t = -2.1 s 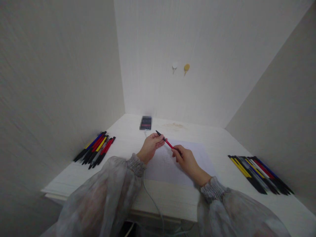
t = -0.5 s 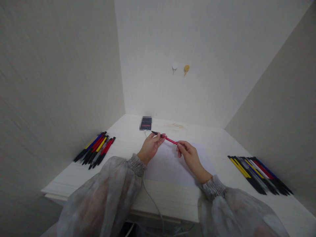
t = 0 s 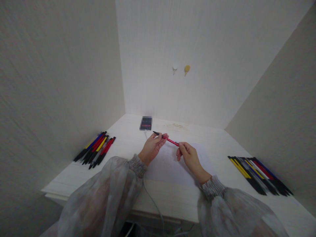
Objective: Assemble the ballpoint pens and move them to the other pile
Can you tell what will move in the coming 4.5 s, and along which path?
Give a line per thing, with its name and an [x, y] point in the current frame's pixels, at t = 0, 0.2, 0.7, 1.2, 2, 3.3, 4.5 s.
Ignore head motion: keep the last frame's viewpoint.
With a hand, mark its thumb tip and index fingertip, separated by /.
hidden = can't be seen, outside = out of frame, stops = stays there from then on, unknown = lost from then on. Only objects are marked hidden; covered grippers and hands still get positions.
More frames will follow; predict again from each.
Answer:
right hand: [180, 143]/[177, 148] [178, 145]/[177, 144] [177, 145]/[177, 146] [177, 146]/[179, 153] [177, 149]/[178, 155] [176, 148]/[177, 156] [172, 151]/[174, 147]

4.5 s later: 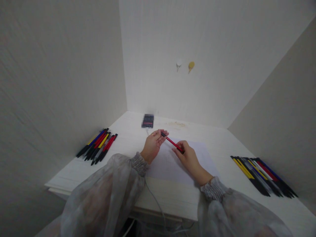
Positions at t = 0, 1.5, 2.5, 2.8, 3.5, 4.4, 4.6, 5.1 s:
red ballpoint pen: [171, 142] [203, 151] [202, 148] [190, 145] [184, 146] [185, 148] [190, 144] [203, 140]
left hand: [162, 131]/[163, 131] [167, 139]/[167, 141] [166, 147]/[166, 146] [166, 151]/[166, 146] stops
right hand: [174, 149]/[176, 146] [214, 136]/[211, 138] [215, 133]/[213, 140] [205, 132]/[193, 137] [181, 143]/[183, 147] [182, 147]/[183, 150] [187, 143]/[187, 146] [205, 133]/[203, 133]

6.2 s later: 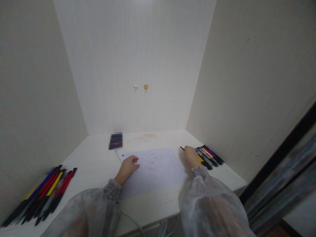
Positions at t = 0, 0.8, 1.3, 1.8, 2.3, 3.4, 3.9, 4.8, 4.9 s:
red ballpoint pen: [185, 150] hidden hidden [190, 154] [197, 160] stops
red pen barrel: [66, 182] [66, 182] [66, 182] [66, 182] [66, 182] [99, 166] [138, 149] [151, 150] [150, 151]
black pen grip tip: [53, 205] [53, 205] [53, 205] [53, 205] [53, 205] hidden [131, 166] [138, 150] [137, 150]
left hand: [138, 165]/[138, 160] [138, 165]/[138, 161] [139, 164]/[139, 161] [139, 164]/[139, 161] [132, 158]/[131, 156] [91, 173]/[93, 173] [139, 150]/[139, 151] [135, 150]/[135, 149] [134, 150]/[134, 150]

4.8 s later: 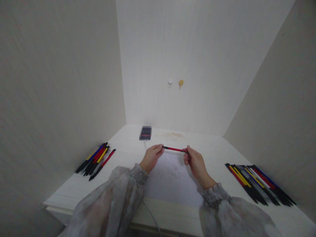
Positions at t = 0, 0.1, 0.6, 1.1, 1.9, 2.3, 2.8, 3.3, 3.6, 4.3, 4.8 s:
red pen barrel: [178, 150] [177, 151] [176, 152] [176, 154] [176, 154] [175, 156] [184, 152] [187, 154] [190, 156] [186, 157] [186, 157]
black pen grip tip: [165, 147] [164, 147] [163, 148] [163, 149] [162, 148] [161, 148] [157, 146] [160, 150] [162, 153] [163, 152] [160, 160]
thin ink refill: hidden hidden hidden hidden hidden hidden [165, 149] [167, 154] [168, 158] [169, 159] [173, 161]
left hand: [162, 146]/[162, 146] [161, 146]/[161, 146] [160, 144]/[159, 146] [161, 144]/[160, 148] [159, 144]/[158, 147] [159, 144]/[158, 147] [154, 141]/[152, 146] [159, 145]/[157, 148] [161, 148]/[159, 150] [167, 151]/[163, 152] [164, 155]/[159, 154]
right hand: [187, 147]/[183, 151] [185, 149]/[182, 153] [182, 150]/[179, 155] [179, 156]/[181, 155] [179, 155]/[181, 154] [179, 155]/[180, 156] [189, 153]/[189, 150] [191, 154]/[190, 152] [194, 156]/[192, 154] [172, 161]/[171, 163] [176, 165]/[177, 168]

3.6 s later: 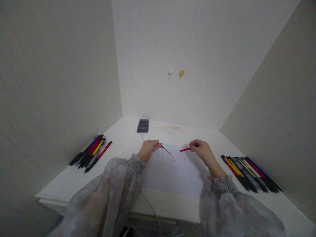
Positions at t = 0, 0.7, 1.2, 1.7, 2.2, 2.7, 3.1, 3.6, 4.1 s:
red pen barrel: [188, 149] [184, 149] [184, 149] [184, 149] [184, 149] [188, 154] [191, 158] [192, 159] [193, 159]
black pen grip tip: [160, 145] [161, 144] [157, 153] [154, 158] stops
thin ink refill: [166, 150] [167, 151] [171, 153] [171, 157] [174, 159] stops
small metal spring: hidden hidden hidden [168, 148] [165, 151] [163, 154] [162, 156] stops
left hand: [160, 141]/[157, 142] [165, 143]/[161, 144] [161, 147]/[157, 146] [169, 146]/[166, 150] [167, 154]/[162, 155] [165, 155]/[161, 156] [159, 147]/[154, 148] [157, 153]/[154, 150] [157, 153]/[154, 150]
right hand: [192, 148]/[189, 146] [170, 154]/[169, 155] [174, 157]/[174, 160] [169, 155]/[171, 160] [172, 157]/[176, 162] [179, 151]/[182, 155] [190, 156]/[191, 156] [172, 145]/[173, 146] [177, 147]/[177, 147]

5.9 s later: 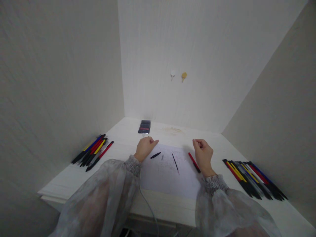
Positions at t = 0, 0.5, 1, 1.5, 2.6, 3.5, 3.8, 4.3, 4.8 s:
thin ink refill: [175, 162] [175, 162] [175, 162] [175, 162] [175, 162] [175, 162] [175, 163] [173, 159] [168, 155]
small metal spring: [162, 157] [162, 157] [162, 157] [162, 157] [165, 146] stops
left hand: [158, 142]/[154, 146] [159, 152]/[155, 149] [156, 142]/[153, 146] [163, 148]/[159, 150] [165, 145]/[164, 147] [166, 147]/[163, 141] [165, 147]/[164, 145] [165, 146]/[163, 144] [163, 143]/[160, 140]
right hand: [195, 140]/[193, 143] [196, 141]/[194, 142] [194, 141]/[193, 143] [191, 142]/[190, 145] [183, 146]/[182, 148] [179, 149]/[178, 151] [173, 156]/[175, 160] [176, 163]/[176, 162] [172, 160]/[171, 162]

